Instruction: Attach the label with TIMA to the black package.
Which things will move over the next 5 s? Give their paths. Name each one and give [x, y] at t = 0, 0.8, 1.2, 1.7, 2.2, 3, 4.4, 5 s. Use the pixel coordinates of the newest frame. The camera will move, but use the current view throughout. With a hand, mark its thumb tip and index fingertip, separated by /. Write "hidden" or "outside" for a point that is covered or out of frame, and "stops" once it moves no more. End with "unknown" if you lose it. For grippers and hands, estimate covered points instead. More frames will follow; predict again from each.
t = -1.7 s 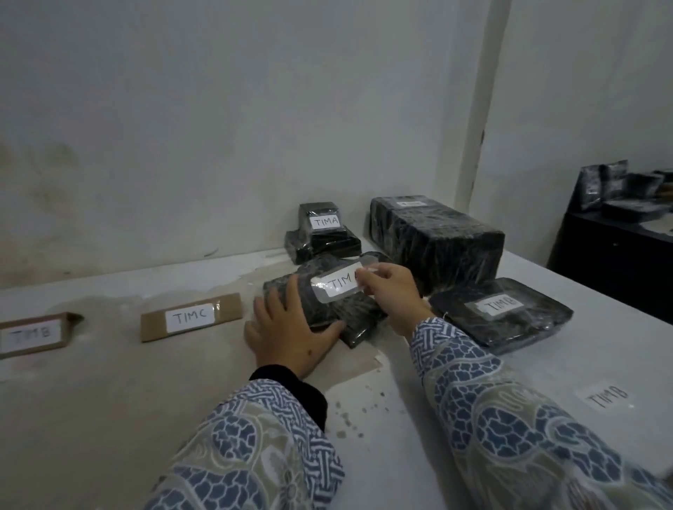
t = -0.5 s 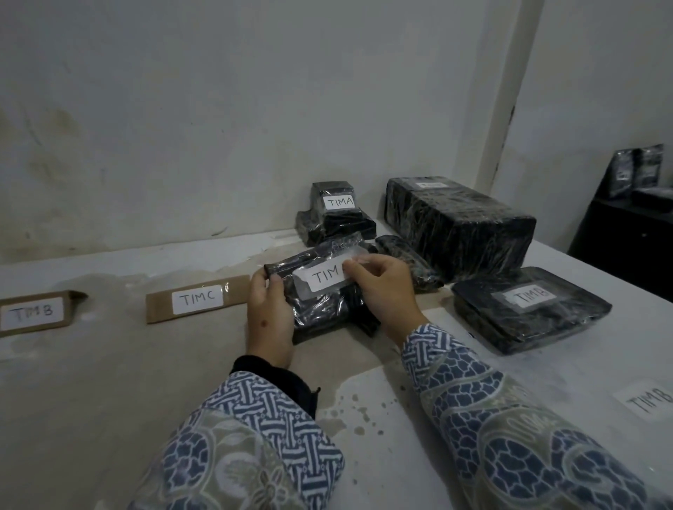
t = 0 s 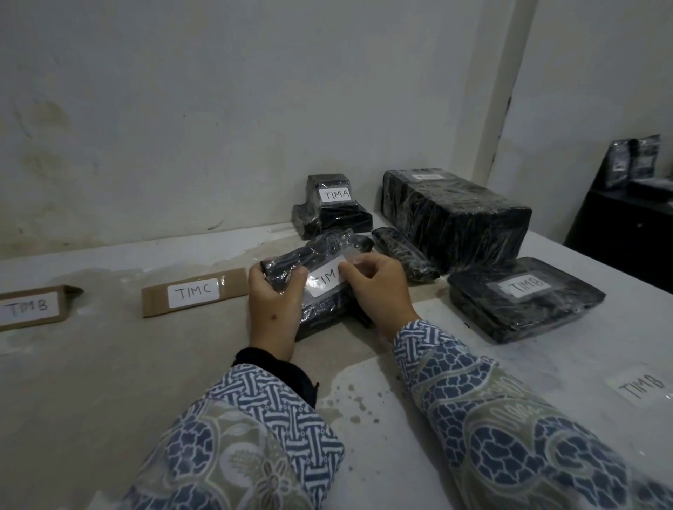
white TIMA label: [325, 276] [327, 280] [332, 281] [325, 285] [295, 286] [302, 294] stops
wide flat black package: [314, 289] [316, 292] [319, 291] [312, 295] [288, 291] [279, 294] stops
left hand: [304, 266]/[287, 257] [325, 288]/[290, 256] [321, 289]/[295, 256] [303, 272]/[280, 249] [271, 286]/[248, 270] [492, 364]/[480, 359] outside outside
right hand: [337, 262]/[338, 271] [341, 266]/[347, 266] [346, 255]/[376, 240] [363, 258]/[364, 256] [336, 312]/[352, 273] [473, 329]/[453, 325] outside outside

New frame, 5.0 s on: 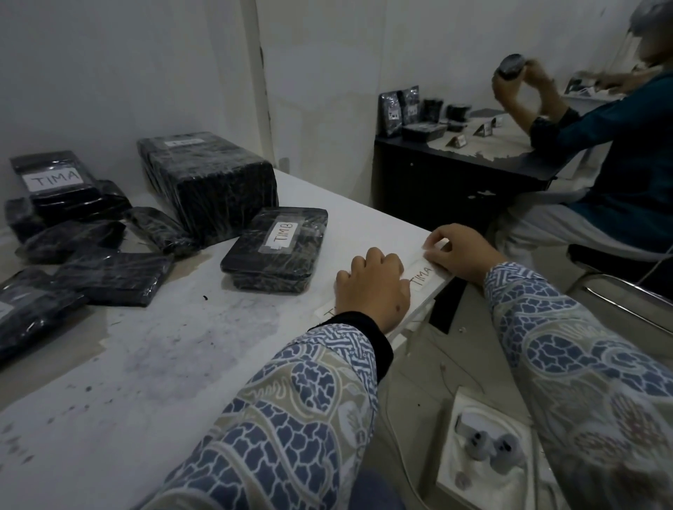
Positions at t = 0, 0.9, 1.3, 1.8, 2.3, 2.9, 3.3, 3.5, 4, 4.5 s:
white TIMA label: [422, 276] [423, 275] [424, 274] [425, 271] [419, 257] [304, 239] [152, 227] [147, 225] [165, 235] [166, 235]
left hand: [403, 272]/[396, 265] [410, 273]/[398, 259] [414, 264]/[404, 274] [414, 274]/[410, 270] [394, 257]/[398, 251] [286, 245]/[284, 238] [104, 236]/[100, 233] [83, 228]/[85, 227] [113, 247]/[110, 242] [141, 239]/[126, 229]
right hand: [425, 247]/[424, 245] [437, 242]/[441, 255] [434, 244]/[429, 250] [436, 262]/[436, 261] [440, 240]/[435, 243] [318, 223]/[325, 218] [186, 214]/[191, 215] [181, 215]/[184, 216] [194, 223]/[197, 225] [194, 223]/[196, 224]

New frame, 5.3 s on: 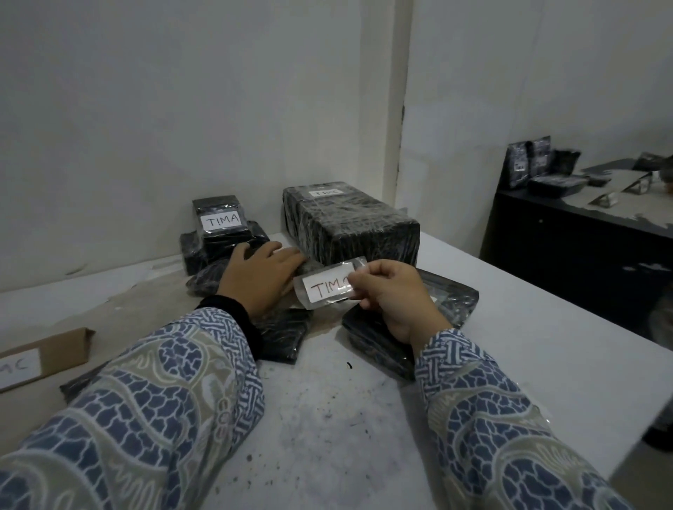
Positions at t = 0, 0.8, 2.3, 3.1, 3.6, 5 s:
white TIMA label: [330, 284] [318, 305] [313, 321] [313, 320] [311, 322] [305, 305]
narrow black package: [306, 268] [292, 344] [308, 337] [311, 335] [312, 336] [311, 315]
left hand: [298, 273]/[307, 249] [307, 275]/[313, 290] [312, 355]/[307, 297] [314, 352]/[311, 303] [308, 343]/[310, 302] [286, 309]/[301, 285]
right hand: [346, 276]/[353, 276] [333, 290]/[341, 288] [324, 299]/[329, 297] [327, 297]/[330, 294] [318, 300]/[324, 297] [301, 297]/[326, 245]

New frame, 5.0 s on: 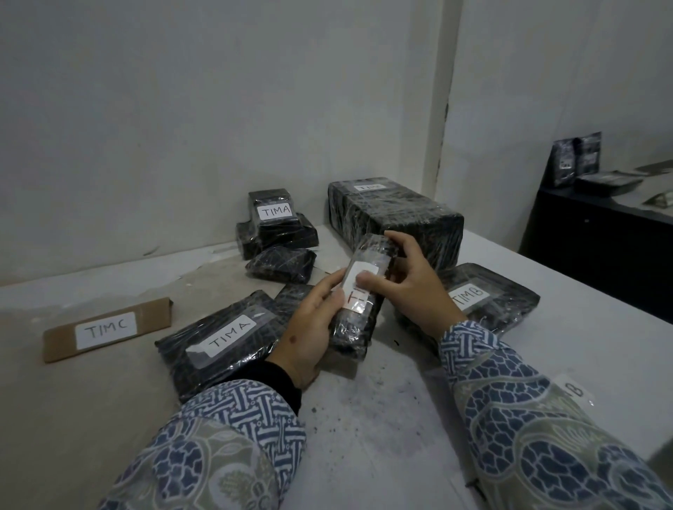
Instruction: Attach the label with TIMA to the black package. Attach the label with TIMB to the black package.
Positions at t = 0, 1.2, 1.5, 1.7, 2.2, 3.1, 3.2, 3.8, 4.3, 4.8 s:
white TIMA label: [359, 286] [367, 291] [345, 274] [337, 265] [339, 254] stops
narrow black package: [361, 297] [366, 301] [343, 287] [337, 275] [338, 258] stops
white TIMB label: [573, 390] [573, 390] [573, 390] [573, 390] [573, 390] [573, 390] [573, 390] [573, 390] [562, 399] [585, 405]
left hand: [342, 288]/[355, 268] [365, 300]/[359, 271] [343, 276]/[336, 265] [361, 275]/[329, 260] [368, 295]/[361, 272] [543, 428]/[531, 377] [545, 427]/[529, 374] [543, 430]/[527, 380] [542, 430]/[527, 382] [545, 398]/[527, 368]
right hand: [356, 277]/[377, 233] [384, 244]/[391, 251] [389, 254]/[398, 253] [389, 263]/[396, 273] [394, 271]/[401, 271] [572, 368]/[557, 365] [568, 369]/[559, 367] [570, 365]/[562, 353] [568, 357]/[576, 375] [580, 359]/[585, 369]

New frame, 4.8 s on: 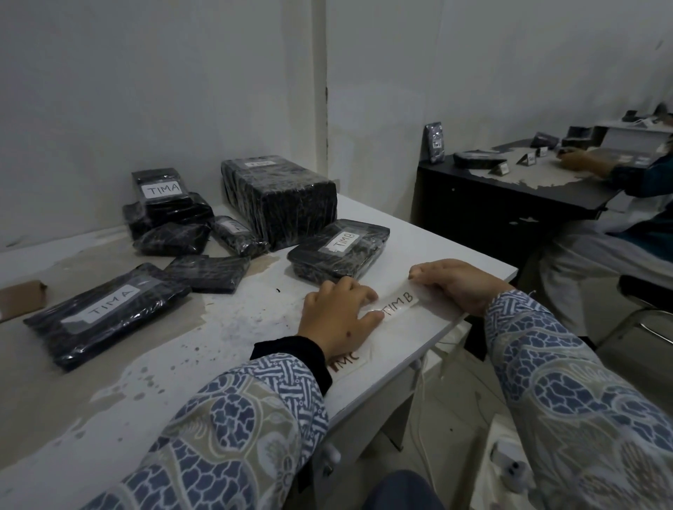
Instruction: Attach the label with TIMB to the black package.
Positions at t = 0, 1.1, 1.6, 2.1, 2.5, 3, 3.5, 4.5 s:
white TIMB label: [397, 303] [391, 278] [261, 230] [198, 241] [189, 226] [201, 236] [203, 248] [207, 255]
small flat black package: [207, 272] [207, 272] [207, 272] [218, 278] [218, 268] [212, 257] [207, 253] [214, 258]
left hand: [382, 307]/[375, 292] [366, 268]/[374, 268] [213, 248]/[216, 238] [182, 253]/[178, 249] [199, 239]/[196, 230] [186, 237]/[188, 234] [197, 240]/[189, 228] [194, 248]/[191, 226]
right hand: [408, 278]/[408, 283] [403, 266]/[401, 274] [285, 218]/[282, 225] [225, 243]/[222, 245] [223, 225]/[218, 234] [234, 230]/[228, 236] [235, 240]/[230, 250] [236, 245]/[251, 229]

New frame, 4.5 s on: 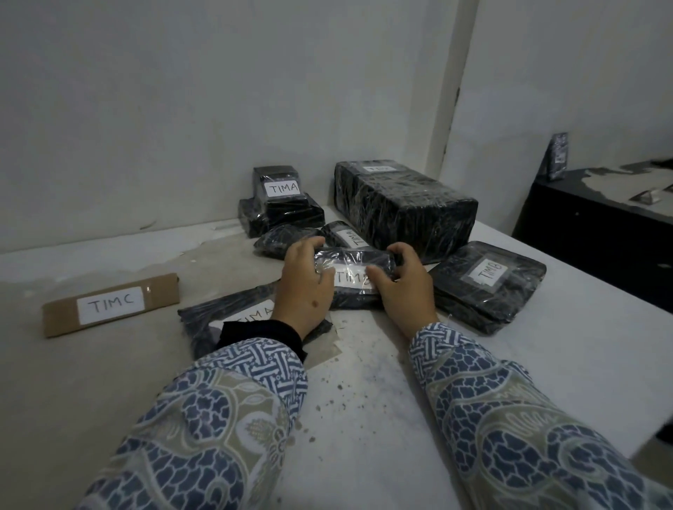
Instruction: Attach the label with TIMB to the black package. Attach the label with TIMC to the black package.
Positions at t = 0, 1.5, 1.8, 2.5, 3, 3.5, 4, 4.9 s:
white TIMB label: [352, 277] [349, 299] stops
small flat black package: [353, 279] [349, 309] stops
white TIMC label: [526, 454] [526, 454] [526, 454] [526, 454] [526, 454] [546, 458] [668, 457] [429, 307]
left hand: [327, 262]/[323, 237] [507, 424]/[494, 378] [504, 418]/[505, 379] [506, 423]/[506, 385] [505, 423]/[506, 384] [526, 437]/[518, 421] [526, 419]/[533, 407] [393, 305]/[393, 305]
right hand: [368, 264]/[384, 246] [555, 379]/[521, 363] [542, 395]/[528, 386] [537, 394]/[531, 399] [540, 405]/[529, 398] [564, 391]/[555, 406] [671, 406]/[644, 399] [454, 285]/[473, 280]

